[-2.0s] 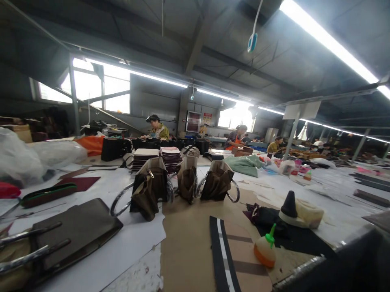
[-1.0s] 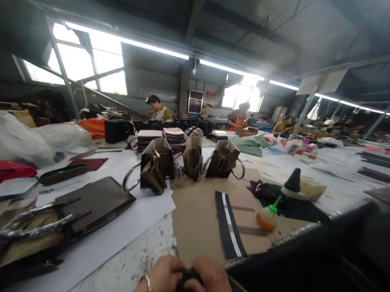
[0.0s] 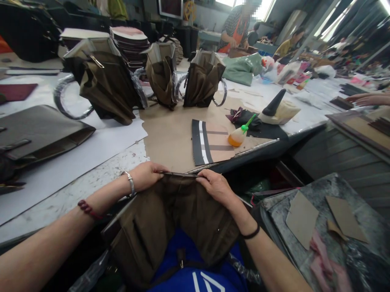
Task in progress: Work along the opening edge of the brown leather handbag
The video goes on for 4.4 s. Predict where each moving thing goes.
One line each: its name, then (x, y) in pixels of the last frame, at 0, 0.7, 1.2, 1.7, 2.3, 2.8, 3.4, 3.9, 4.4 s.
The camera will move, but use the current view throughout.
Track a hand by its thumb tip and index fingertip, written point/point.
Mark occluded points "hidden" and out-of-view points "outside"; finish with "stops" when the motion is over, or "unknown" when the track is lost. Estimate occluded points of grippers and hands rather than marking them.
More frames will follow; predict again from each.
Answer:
brown leather handbag: (177, 215) (175, 215) (172, 216) (176, 218) (222, 219) (209, 219) (189, 219) (161, 236) (157, 228)
left hand: (164, 176)/(171, 175) (167, 176)/(174, 178) (165, 177)/(171, 178) (172, 179)/(180, 180) (220, 153)/(220, 149) (211, 206)/(212, 183) (174, 203)/(183, 203) (152, 215)/(159, 215) unknown
right hand: (198, 179)/(197, 178) (180, 177)/(184, 179) (174, 178)/(181, 180) (185, 178)/(186, 181) (240, 165)/(232, 166) unknown

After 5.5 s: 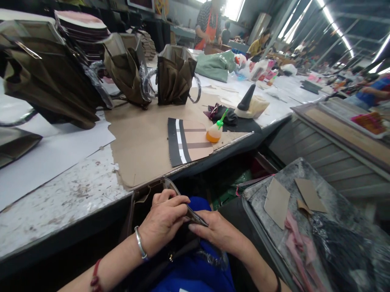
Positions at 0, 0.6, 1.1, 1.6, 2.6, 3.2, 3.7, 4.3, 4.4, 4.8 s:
brown leather handbag: (157, 239) (161, 242) (174, 230) (185, 219) (162, 232) (164, 231) (164, 233) (164, 230) stops
left hand: (183, 215)/(186, 219) (190, 206)/(193, 210) unknown
right hand: (192, 227)/(190, 230) (197, 216)/(199, 224) unknown

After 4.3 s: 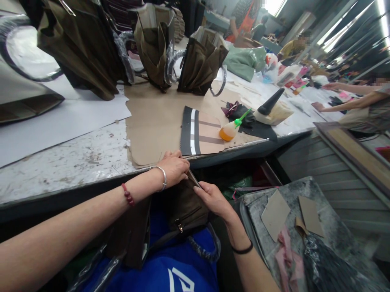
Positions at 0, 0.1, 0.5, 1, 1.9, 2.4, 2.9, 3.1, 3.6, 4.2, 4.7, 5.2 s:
brown leather handbag: (163, 213) (163, 212) (164, 211) (164, 211) (164, 212) (163, 214) (160, 217) (160, 217) (160, 218) (161, 218) (156, 220) (153, 222)
left hand: (186, 175)/(183, 177) (187, 174)/(183, 177) (189, 173)/(185, 175) (190, 172)/(186, 176) (190, 171)/(185, 175) (189, 170)/(185, 174) (179, 173)/(177, 173) (181, 171)/(178, 173) (182, 169)/(179, 173) (182, 168)/(179, 172) (179, 167)/(178, 171) (178, 179)/(184, 178)
right hand: (195, 188)/(197, 195) (194, 188)/(198, 196) (194, 188)/(196, 194) (195, 187)/(198, 194) (195, 184)/(201, 194) (188, 181)/(189, 185) (187, 184)/(187, 189) (187, 185)/(186, 189) (186, 184)/(186, 189) (187, 184)/(186, 189) (182, 173)/(179, 179) (183, 174)/(182, 182)

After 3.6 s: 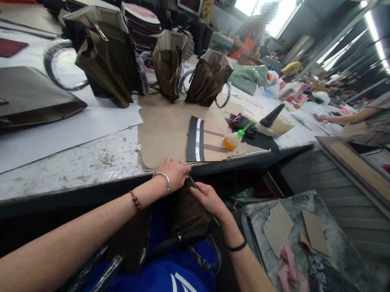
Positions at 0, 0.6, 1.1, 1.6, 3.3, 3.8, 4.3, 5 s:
brown leather handbag: (165, 221) (165, 221) (161, 222) (159, 225) (145, 290) (165, 232) (161, 248) (153, 204)
left hand: (187, 175)/(185, 178) (187, 174)/(185, 177) (185, 173)/(184, 177) (184, 184)/(190, 183) unknown
right hand: (190, 189)/(190, 194) (191, 189)/(190, 194) (188, 179)/(184, 184) (188, 180)/(186, 187) (204, 282)/(202, 284) outside/(138, 254) outside (186, 188)/(188, 190)

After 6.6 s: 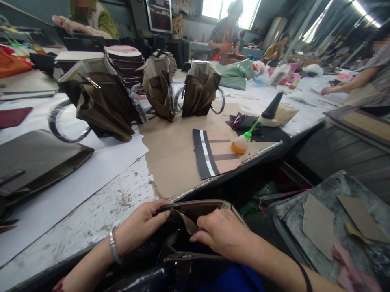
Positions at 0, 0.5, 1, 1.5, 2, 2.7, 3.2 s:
brown leather handbag: (195, 251) (191, 245) (189, 243) (189, 240) stops
left hand: (174, 212)/(181, 207) (174, 213)/(179, 201) (167, 213)/(173, 204) (170, 212)/(172, 206) (170, 210)/(172, 204) (171, 211)/(174, 206) (173, 211)/(175, 205)
right hand: (193, 235)/(205, 235) (194, 217)/(198, 216) (193, 208)/(197, 212) (191, 202)/(196, 205) (191, 199)/(195, 204) (192, 198)/(196, 204) (193, 198)/(200, 200)

